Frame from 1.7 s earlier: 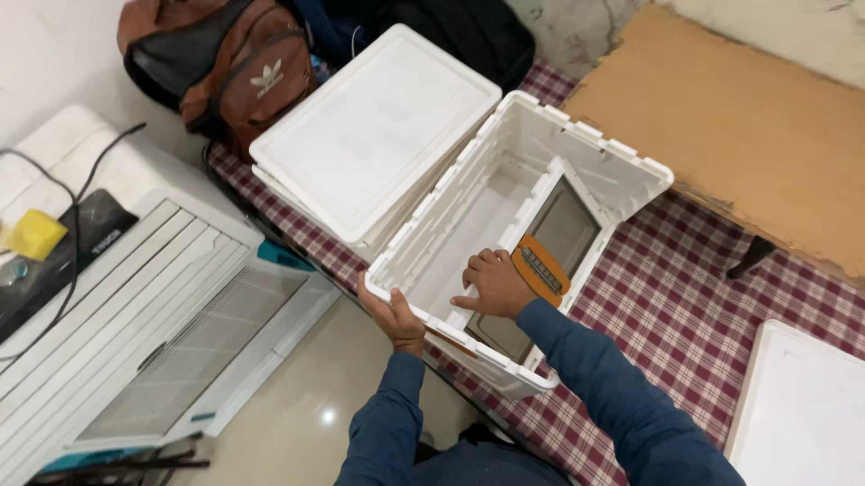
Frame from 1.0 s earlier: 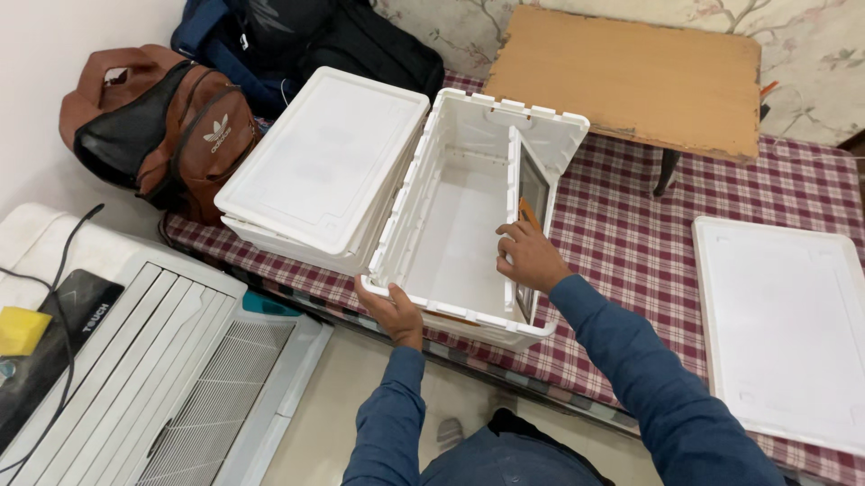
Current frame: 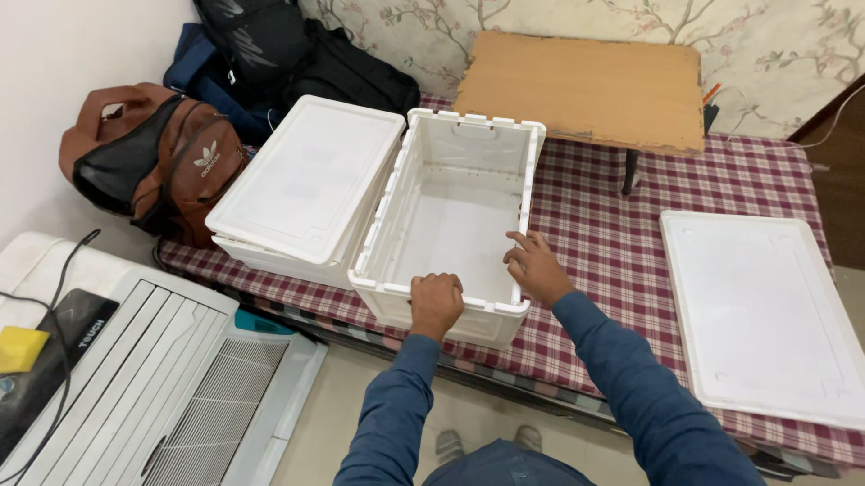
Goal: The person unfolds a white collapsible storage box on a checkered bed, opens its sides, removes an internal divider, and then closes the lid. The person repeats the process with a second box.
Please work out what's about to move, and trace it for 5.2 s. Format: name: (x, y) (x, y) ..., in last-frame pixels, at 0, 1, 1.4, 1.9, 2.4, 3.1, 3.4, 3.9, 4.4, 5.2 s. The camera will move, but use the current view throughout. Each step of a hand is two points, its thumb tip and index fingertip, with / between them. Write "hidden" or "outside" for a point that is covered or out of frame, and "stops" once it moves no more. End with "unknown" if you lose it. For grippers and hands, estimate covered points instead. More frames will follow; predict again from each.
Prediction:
white collapsible storage box with orange handles: (453, 227) (456, 221) (456, 219) (463, 212) (465, 215) (467, 214) (467, 214) (468, 216) (462, 217) (469, 225)
left hand: (455, 288)/(458, 294) (528, 325)/(514, 299) (529, 322)/(519, 299) (533, 321)/(518, 312) (534, 320)/(521, 295) (520, 324)/(523, 296) (520, 326)/(521, 300) (491, 280)/(491, 264) (402, 222)/(408, 202) (423, 168)/(421, 146)
right hand: (513, 264)/(510, 263) (519, 271)/(517, 275) (522, 271)/(518, 274) (527, 268)/(522, 271) (528, 265)/(520, 270) (517, 316)/(526, 291) (514, 323)/(524, 296) (522, 296)/(524, 280) (478, 224)/(478, 209) (449, 151)/(448, 119)

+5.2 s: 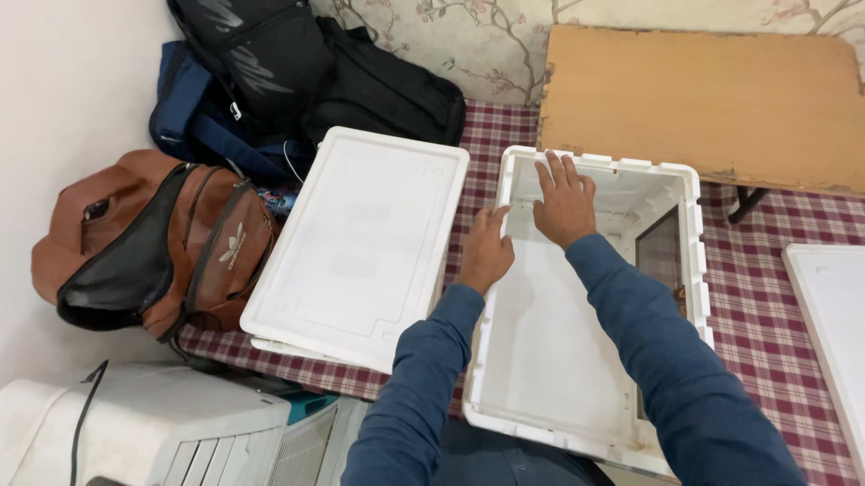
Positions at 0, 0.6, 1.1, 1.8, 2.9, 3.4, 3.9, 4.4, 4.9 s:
white collapsible storage box with orange handles: (584, 313) (581, 302) (582, 302) (579, 299) (579, 292) (581, 298) (593, 301) (588, 323) (588, 335)
left hand: (513, 237)/(506, 206) (501, 240)/(501, 215) (500, 237)/(500, 213) (499, 236)/(499, 209) (496, 237)/(494, 208) (499, 235)/(497, 205) (503, 304)/(494, 262) (476, 350)/(470, 317) (474, 356)/(469, 331)
right hand: (538, 205)/(538, 165) (543, 197)/(549, 149) (542, 201)/(549, 150) (536, 197)/(548, 154) (509, 175)/(499, 158) (514, 200)/(496, 169) (513, 294)/(502, 255) (475, 448)/(478, 411) (486, 439)/(487, 421)

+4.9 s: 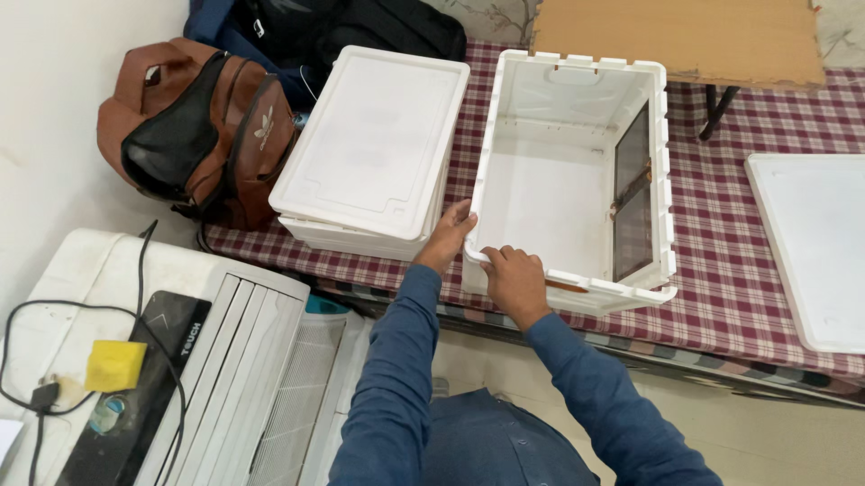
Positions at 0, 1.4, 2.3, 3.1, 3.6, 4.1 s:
left hand: (474, 216)/(470, 203) (556, 284)/(565, 253) (544, 290)/(560, 255) (531, 280)/(550, 262) (534, 275)/(552, 255) (528, 265)/(538, 243)
right hand: (483, 264)/(485, 252) (607, 276)/(675, 259) (648, 255)/(666, 250) (658, 253)/(659, 240) (644, 268)/(653, 246) (640, 263)/(653, 245)

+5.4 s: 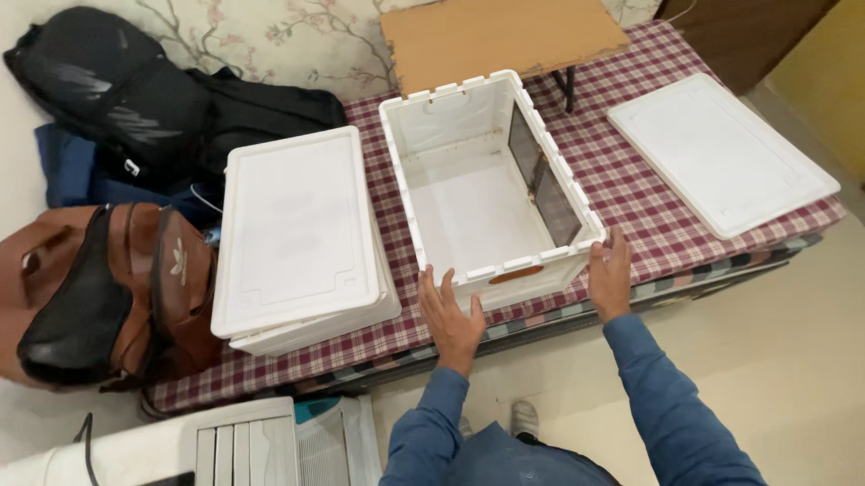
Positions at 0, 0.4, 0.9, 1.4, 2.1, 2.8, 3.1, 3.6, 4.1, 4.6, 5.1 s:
white rectangular plastic lid: (719, 153) (719, 153) (719, 153) (719, 153) (719, 153) (725, 145) (734, 144) (761, 154) (748, 155) (723, 127) (738, 105)
left hand: (475, 298)/(449, 271) (556, 304)/(548, 277) (684, 272)/(670, 252) (710, 255)/(698, 240) (712, 234)/(700, 224) (706, 231)/(693, 226) (717, 231)/(701, 226) (733, 207)/(726, 211) (793, 178)/(766, 173) (763, 208)/(732, 203) (763, 215)/(715, 231)
right hand: (595, 244)/(614, 229) (659, 273)/(664, 265) (766, 275)/(757, 269) (770, 269)/(767, 263) (763, 257)/(765, 245) (742, 241)/(741, 234) (752, 229)/(753, 224) (787, 209)/(787, 204) (820, 204)/(819, 176) (855, 133)/(853, 131) outside

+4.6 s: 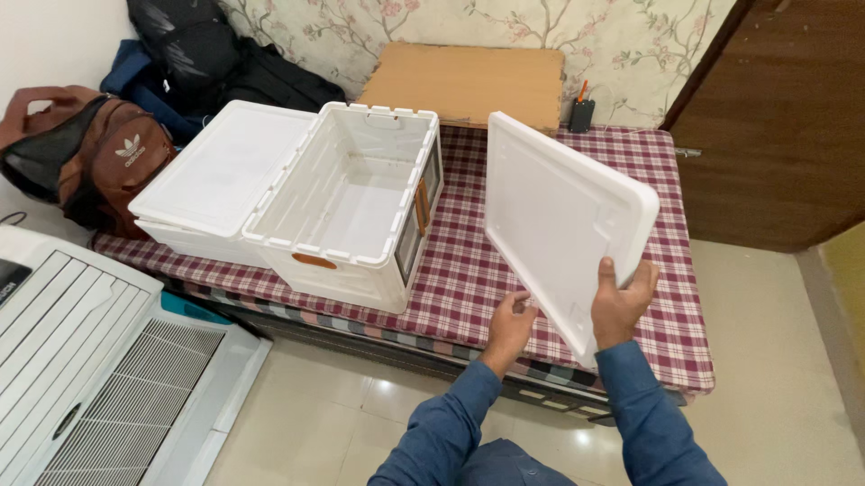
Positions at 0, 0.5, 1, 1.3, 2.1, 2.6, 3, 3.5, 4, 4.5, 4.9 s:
white rectangular plastic lid: (561, 227) (576, 211) (585, 201) (566, 187) (458, 173) (414, 170) (384, 161) (368, 142) (350, 145) (332, 153) (337, 162)
left hand: (536, 306)/(527, 294) (554, 319)/(534, 323) (552, 309)/(546, 301) (518, 287)/(508, 274) (401, 255)/(388, 237) (358, 266)/(347, 246) (344, 235)/(343, 231) (321, 203)/(318, 199) (290, 190)/(292, 191) (273, 205)/(281, 202) (277, 221)/(282, 218)
right hand: (604, 261)/(616, 263) (625, 246)/(638, 248) (667, 258)/(677, 252) (631, 256)/(658, 246) (517, 251)/(519, 237) (451, 238)/(460, 226) (417, 222)/(426, 210) (390, 196)/(398, 186) (354, 195)/(366, 187) (334, 215)/(350, 209) (345, 229)/(359, 229)

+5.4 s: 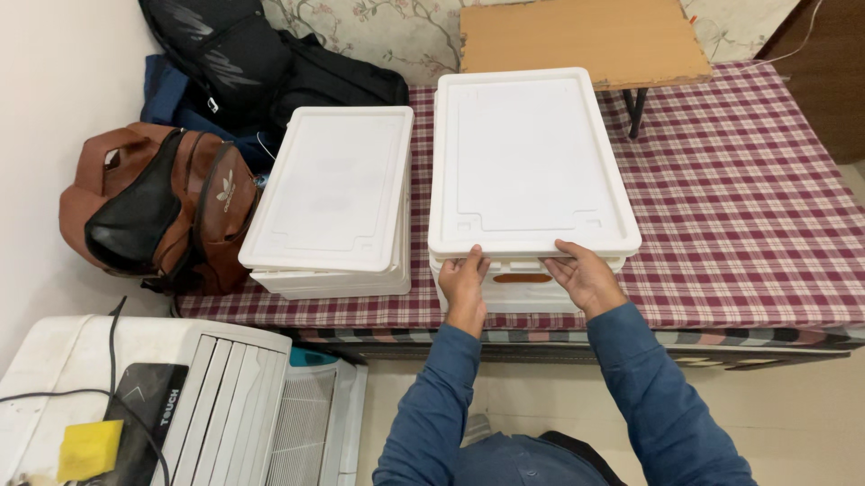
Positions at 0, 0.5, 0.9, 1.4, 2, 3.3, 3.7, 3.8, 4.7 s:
left hand: (477, 247)/(471, 246) (465, 253)/(468, 259) (462, 253)/(425, 257) (462, 248)/(427, 251) (458, 247)/(429, 251) (478, 244)/(477, 231) (539, 253)/(534, 246) (540, 255)/(535, 248) (540, 262)/(537, 249)
right hand: (558, 244)/(557, 245) (555, 248)/(552, 254) (556, 247)/(550, 254) (554, 249)/(552, 256) (562, 258)/(554, 268) (624, 239)/(613, 247) (622, 238)/(613, 239) stops

